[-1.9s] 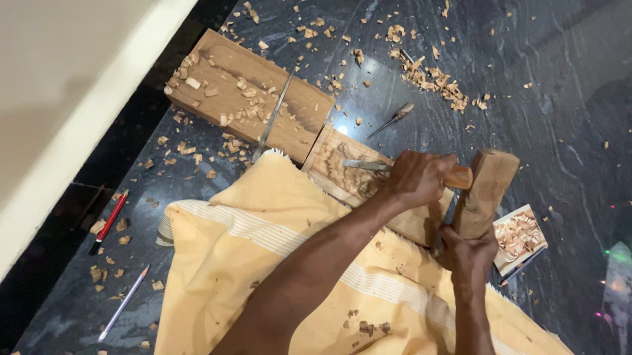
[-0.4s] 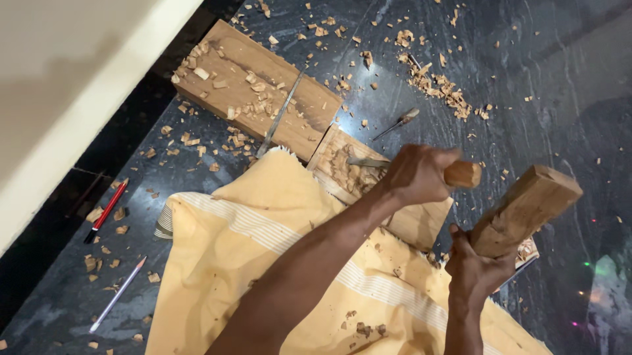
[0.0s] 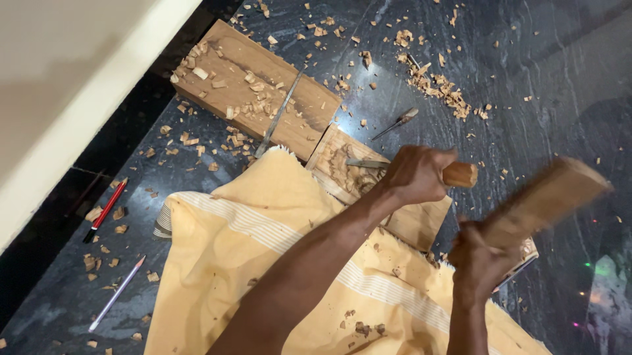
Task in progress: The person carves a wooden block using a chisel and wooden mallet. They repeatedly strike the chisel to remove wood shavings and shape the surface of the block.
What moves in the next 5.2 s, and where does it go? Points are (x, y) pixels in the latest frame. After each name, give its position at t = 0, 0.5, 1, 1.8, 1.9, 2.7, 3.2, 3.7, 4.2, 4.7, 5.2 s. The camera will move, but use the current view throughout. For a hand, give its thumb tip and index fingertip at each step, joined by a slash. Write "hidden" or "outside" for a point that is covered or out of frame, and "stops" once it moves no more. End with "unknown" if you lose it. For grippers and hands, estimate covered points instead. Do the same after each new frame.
chisel with wooden handle: (453, 174) (446, 177) (442, 178) (420, 160) (421, 157) (455, 176) (453, 165) (451, 167) (448, 135) (451, 152) (447, 166)
wooden block mallet: (533, 211) (524, 212) (533, 208) (499, 195) (516, 194) (473, 248) (477, 250) (475, 249) (515, 239) (567, 236) (504, 186)
left hand: (442, 175)/(447, 167) (435, 179)/(441, 172) (429, 181)/(438, 174) (427, 170)/(432, 153) (424, 168)/(434, 153) (449, 182)/(459, 161) (442, 171)/(446, 157) (439, 169)/(443, 159) (445, 148)/(446, 135) (438, 162)/(443, 150) (434, 170)/(441, 158)
right hand: (463, 221)/(471, 224) (460, 226)/(488, 217) (471, 215)/(498, 212) (495, 220)/(495, 213) (470, 207)/(492, 197) (428, 261)/(442, 262) (430, 261)/(446, 258) (430, 262)/(446, 259) (453, 253)/(478, 249) (522, 213)/(524, 229) (457, 207)/(484, 200)

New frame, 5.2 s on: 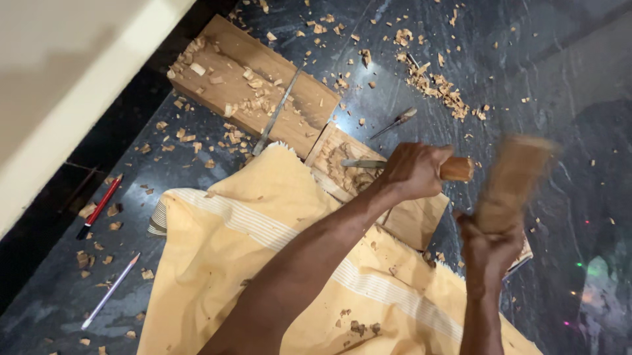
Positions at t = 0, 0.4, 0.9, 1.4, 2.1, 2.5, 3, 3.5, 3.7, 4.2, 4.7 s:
chisel with wooden handle: (451, 169) (451, 166) (460, 182) (449, 164) (439, 157) (411, 144) (459, 181) (459, 171) (458, 172) (451, 138) (452, 168)
wooden block mallet: (509, 189) (533, 189) (571, 226) (565, 229) (570, 189) (469, 175) (483, 245) (478, 246) (480, 245) (486, 244) (496, 242)
left hand: (437, 172)/(445, 161) (433, 174)/(440, 164) (452, 190)/(462, 169) (438, 171)/(445, 156) (438, 169)/(441, 150) (427, 152)/(425, 135) (455, 187)/(453, 174) (452, 177)/(450, 163) (447, 175)/(450, 165) (447, 152)/(445, 135) (440, 171)/(441, 165)
right hand: (461, 210)/(488, 203) (472, 219)/(474, 214) (513, 210)/(556, 212) (497, 223)/(534, 224) (504, 195)/(524, 197) (454, 207)/(484, 198) (434, 262)/(454, 262) (432, 262)/(451, 263) (432, 262)/(453, 262) (437, 260)/(455, 261) (442, 259)/(468, 250)

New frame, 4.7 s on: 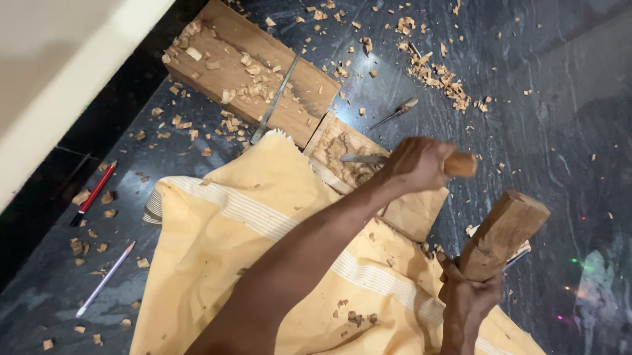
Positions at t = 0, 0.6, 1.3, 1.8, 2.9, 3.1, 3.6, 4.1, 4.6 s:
chisel with wooden handle: (455, 165) (458, 171) (451, 152) (444, 139) (461, 162) (459, 161) (456, 177) (459, 157) (457, 151)
wooden block mallet: (498, 240) (522, 188) (543, 158) (558, 127) (486, 239) (484, 239) (523, 229) (547, 179) (552, 158)
left hand: (443, 168)/(444, 162) (441, 174)/(448, 162) (437, 157)/(442, 144) (443, 152)/(440, 133) (467, 174)/(453, 153) (466, 173)/(453, 151) (445, 176)/(449, 165) (446, 161)/(451, 147) (447, 158)/(449, 143)
right hand: (443, 256)/(469, 247) (472, 210)/(495, 205) (490, 182)/(516, 169) (500, 162)/(532, 144) (437, 255)/(454, 254) (436, 255)/(454, 255) (465, 246)/(486, 243) (480, 206)/(494, 206) (493, 194)/(522, 181)

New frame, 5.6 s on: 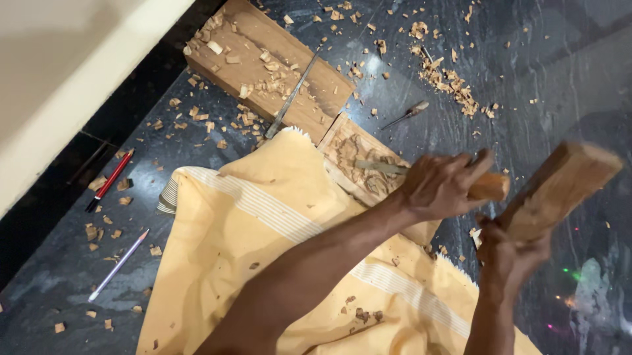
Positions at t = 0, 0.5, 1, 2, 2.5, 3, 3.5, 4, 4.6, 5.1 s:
chisel with wooden handle: (484, 186) (475, 155) (475, 172) (474, 139) (458, 128) (477, 161) (478, 149) (475, 145) (477, 142) (472, 137)
wooden block mallet: (553, 195) (505, 240) (522, 239) (545, 128) (510, 126) (537, 212) (535, 213) (527, 216) (522, 220) (564, 198)
left hand: (492, 196)/(481, 161) (483, 171)/(469, 141) (475, 176)/(469, 161) (456, 146)/(461, 126) (450, 141)/(447, 115) (462, 159)/(465, 147) (470, 150)/(465, 139) (462, 150)/(460, 134) (460, 147)/(463, 129) (458, 139)/(457, 123)
right hand: (485, 222)/(520, 203) (456, 257)/(477, 254) (464, 255)/(487, 252) (556, 147)/(543, 139) (541, 149)/(530, 131) (483, 238)/(516, 224) (481, 238)/(515, 224) (474, 237)/(509, 224) (472, 243)/(502, 230) (501, 224)/(536, 209)

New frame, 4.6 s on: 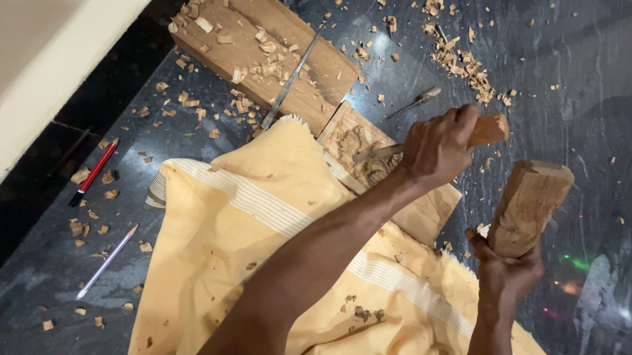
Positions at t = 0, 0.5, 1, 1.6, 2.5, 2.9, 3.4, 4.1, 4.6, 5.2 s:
chisel with wooden handle: (484, 130) (479, 125) (478, 130) (471, 124) (475, 158) (473, 157) (464, 150) (457, 151) (483, 184) (462, 171)
wooden block mallet: (525, 211) (571, 189) (599, 144) (519, 119) (429, 229) (433, 232) (432, 231) (502, 174) (513, 223) (514, 230)
left hand: (466, 136)/(469, 116) (464, 128)/(464, 110) (463, 133)/(466, 121) (451, 134)/(456, 110) (470, 167)/(474, 145) (465, 158)/(462, 148) (460, 155)/(455, 142) (446, 154)/(457, 134) (471, 183)/(475, 172) (445, 173)/(453, 162)
right hand: (473, 234)/(505, 221) (505, 214)/(541, 200) (529, 171)/(548, 168) (499, 165)/(527, 140) (403, 250)/(409, 253) (405, 251)/(413, 255) (406, 252)/(413, 254) (464, 200)/(496, 190) (458, 232)/(480, 233) (458, 239)/(478, 241)

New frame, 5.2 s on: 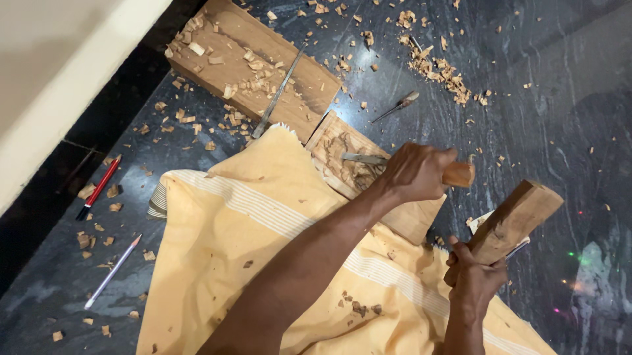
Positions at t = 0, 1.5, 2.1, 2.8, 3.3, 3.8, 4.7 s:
chisel with wooden handle: (453, 174) (451, 180) (460, 194) (449, 186) (451, 192) (449, 184) (450, 198)
wooden block mallet: (509, 228) (513, 225) (520, 226) (513, 228) (518, 226) (492, 218) (508, 223)
left hand: (438, 177)/(445, 165) (435, 178)/(445, 169) (439, 193)/(451, 188) (428, 184)/(440, 180) (433, 195)/(444, 190) (429, 188)/(440, 184) (428, 204)/(439, 199)
right hand: (456, 240)/(475, 241) (452, 231)/(475, 230) (462, 234)/(489, 233) (452, 233)/(476, 235) (457, 233)/(484, 236) stops

